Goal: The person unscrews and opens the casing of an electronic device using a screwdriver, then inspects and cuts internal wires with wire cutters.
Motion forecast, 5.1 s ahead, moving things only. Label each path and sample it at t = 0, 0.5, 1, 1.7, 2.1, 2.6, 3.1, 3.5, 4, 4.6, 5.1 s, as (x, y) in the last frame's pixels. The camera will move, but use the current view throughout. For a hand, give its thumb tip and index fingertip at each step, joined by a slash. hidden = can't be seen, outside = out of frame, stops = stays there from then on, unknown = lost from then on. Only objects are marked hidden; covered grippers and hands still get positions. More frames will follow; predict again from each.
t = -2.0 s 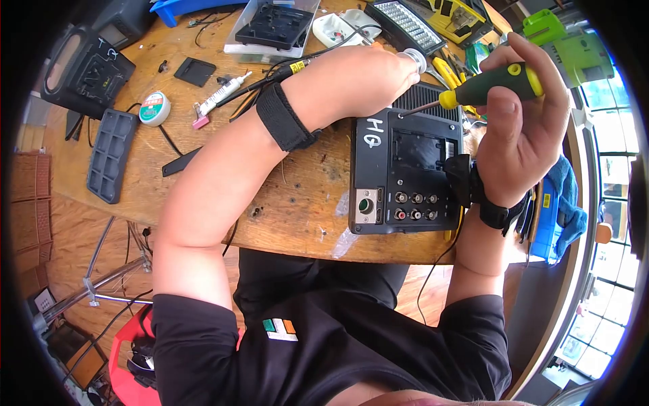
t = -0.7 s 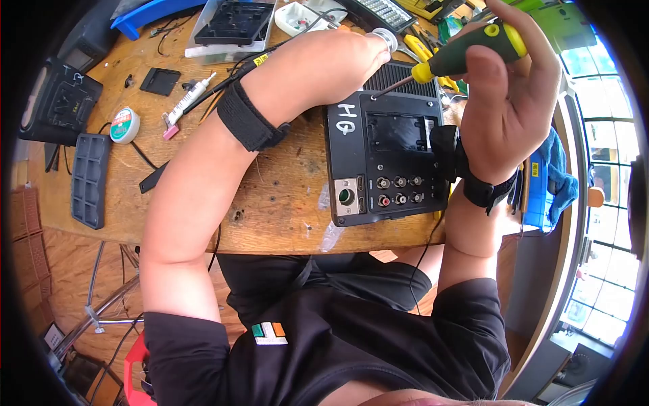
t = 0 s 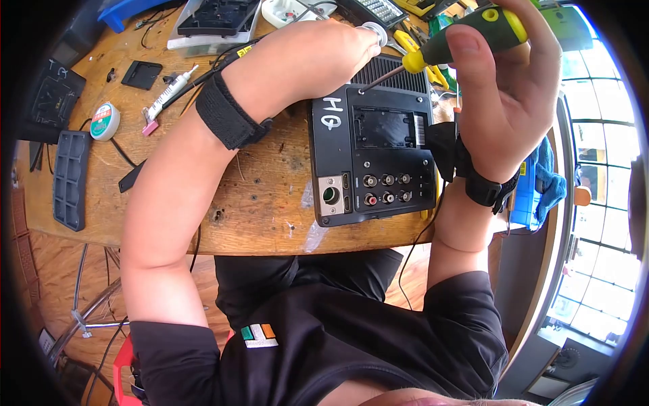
green and yellow screwdriver: (442, 49) (440, 47) (443, 47) (446, 50) (447, 54) (440, 47) (438, 44) (442, 45) (441, 45) (435, 43) (432, 38)
left hand: (363, 52)/(363, 41) (363, 52)/(364, 41) (365, 51)/(364, 45) (369, 51)/(364, 47) (367, 53)/(366, 45) (365, 52)/(355, 48) (362, 54)/(354, 49) (361, 53)/(351, 50) (366, 51)/(359, 48) stops
right hand: (451, 29)/outside (451, 33)/outside (460, 39)/outside (485, 33)/outside (481, 38)/(497, 8) (455, 26)/outside (457, 23)/outside (459, 31)/outside (460, 31)/outside (465, 24)/outside (452, 6)/outside

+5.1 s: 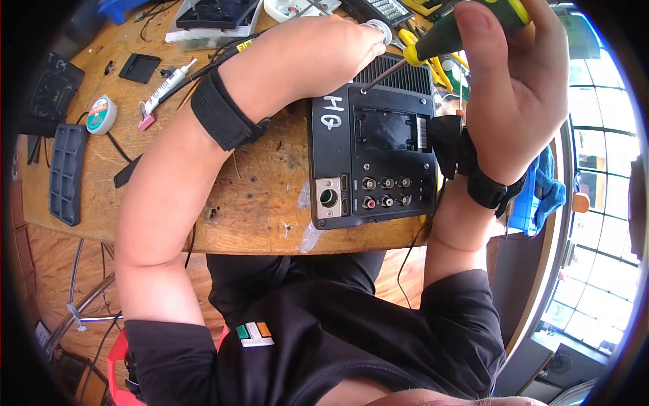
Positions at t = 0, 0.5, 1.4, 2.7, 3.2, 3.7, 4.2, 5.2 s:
green and yellow screwdriver: (441, 39) (439, 41) (453, 47) (448, 46) (446, 52) (445, 55) (454, 57) (454, 56)
right hand: (464, 7)/outside (474, 35)/outside (519, 43)/outside (540, 42)/outside (531, 56)/outside (524, 66)/outside (533, 58)/outside (497, 61)/(520, 2)

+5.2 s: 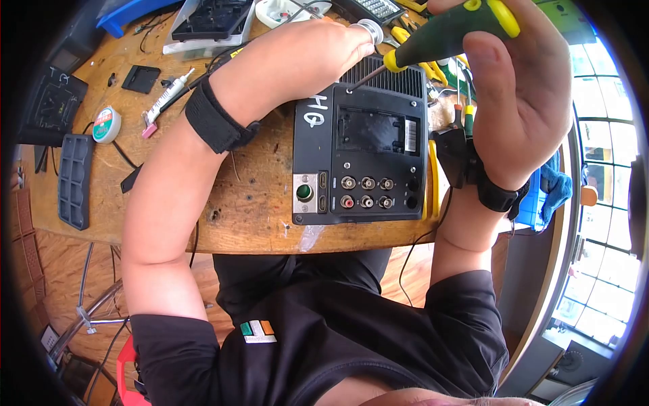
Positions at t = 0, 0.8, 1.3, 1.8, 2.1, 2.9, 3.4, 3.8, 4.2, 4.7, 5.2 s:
green and yellow screwdriver: (423, 45) (462, 58) (465, 61) (459, 65) (459, 59) (493, 65) (490, 64) (494, 72) (495, 70) (495, 66) (492, 52)
black electronic device marked HQ: (360, 141) (360, 141) (360, 141) (360, 141) (359, 142) (361, 140) (361, 140) (366, 140) (367, 139) (366, 137) (369, 126)
left hand: (351, 51)/(351, 48) (366, 51)/(356, 50) (364, 50)/(355, 48) (363, 50)/(357, 47) (365, 51)/(355, 49) (367, 48)/(354, 47) (369, 49)/(359, 46) (373, 51)/(373, 43) (377, 114)/(397, 71) (377, 104)/(396, 63) (377, 96)/(394, 53)
right hand: (465, 43)/outside (501, 37)/outside (509, 46)/(521, 5) (488, 37)/outside (493, 43)/(506, 4) (525, 48)/(533, 19) (514, 46)/(523, 16) (516, 54)/(526, 27) (511, 55)/(519, 27) (517, 48)/(525, 22) (522, 33)/(524, 6)

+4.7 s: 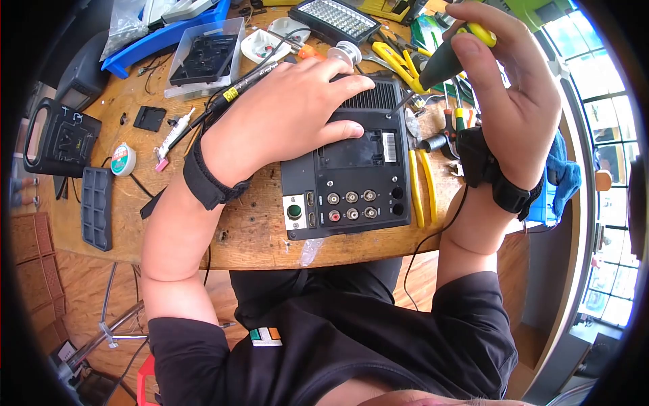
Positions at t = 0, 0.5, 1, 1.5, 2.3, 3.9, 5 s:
green and yellow screwdriver: (438, 67) (435, 53) (434, 53) (435, 54) (441, 55) stops
right hand: (457, 40)/(460, 9) (460, 22)/outside (440, 16)/outside (450, 20)/outside (467, 21)/outside (449, 24)/outside (477, 30)/outside

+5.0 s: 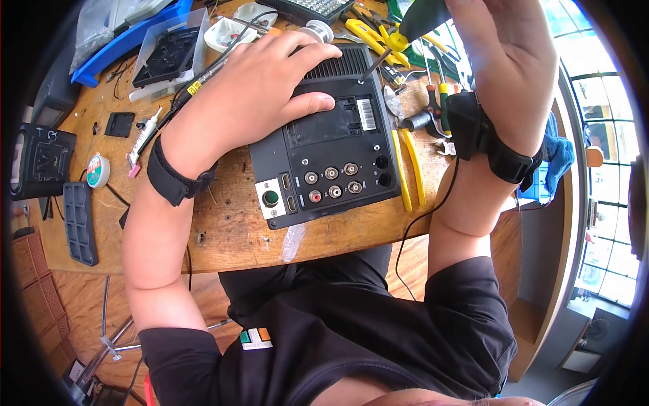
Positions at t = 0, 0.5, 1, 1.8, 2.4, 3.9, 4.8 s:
green and yellow screwdriver: (420, 20) (418, 21) (419, 22) (407, 24) (410, 22) (396, 3) (381, 11)
right hand: outside outside outside outside outside outside (370, 0)/outside

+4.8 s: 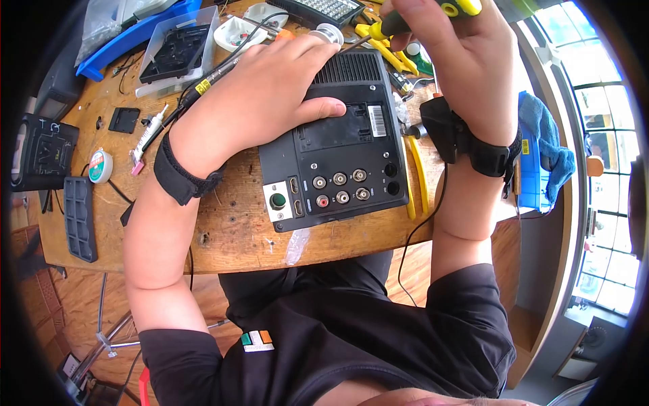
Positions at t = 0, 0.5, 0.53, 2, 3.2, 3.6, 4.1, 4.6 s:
green and yellow screwdriver: (400, 20) (420, 25) (420, 26) (443, 45) (417, 34) (404, 25) (440, 29) (459, 22)
black electronic device marked HQ: (330, 139) (330, 139) (330, 139) (331, 140) (330, 141) (330, 142) (329, 142) (319, 169)
right hand: (390, 9)/outside outside outside outside/(450, 8) outside (408, 7)/outside (452, 13)/outside (429, 13)/(441, 1)

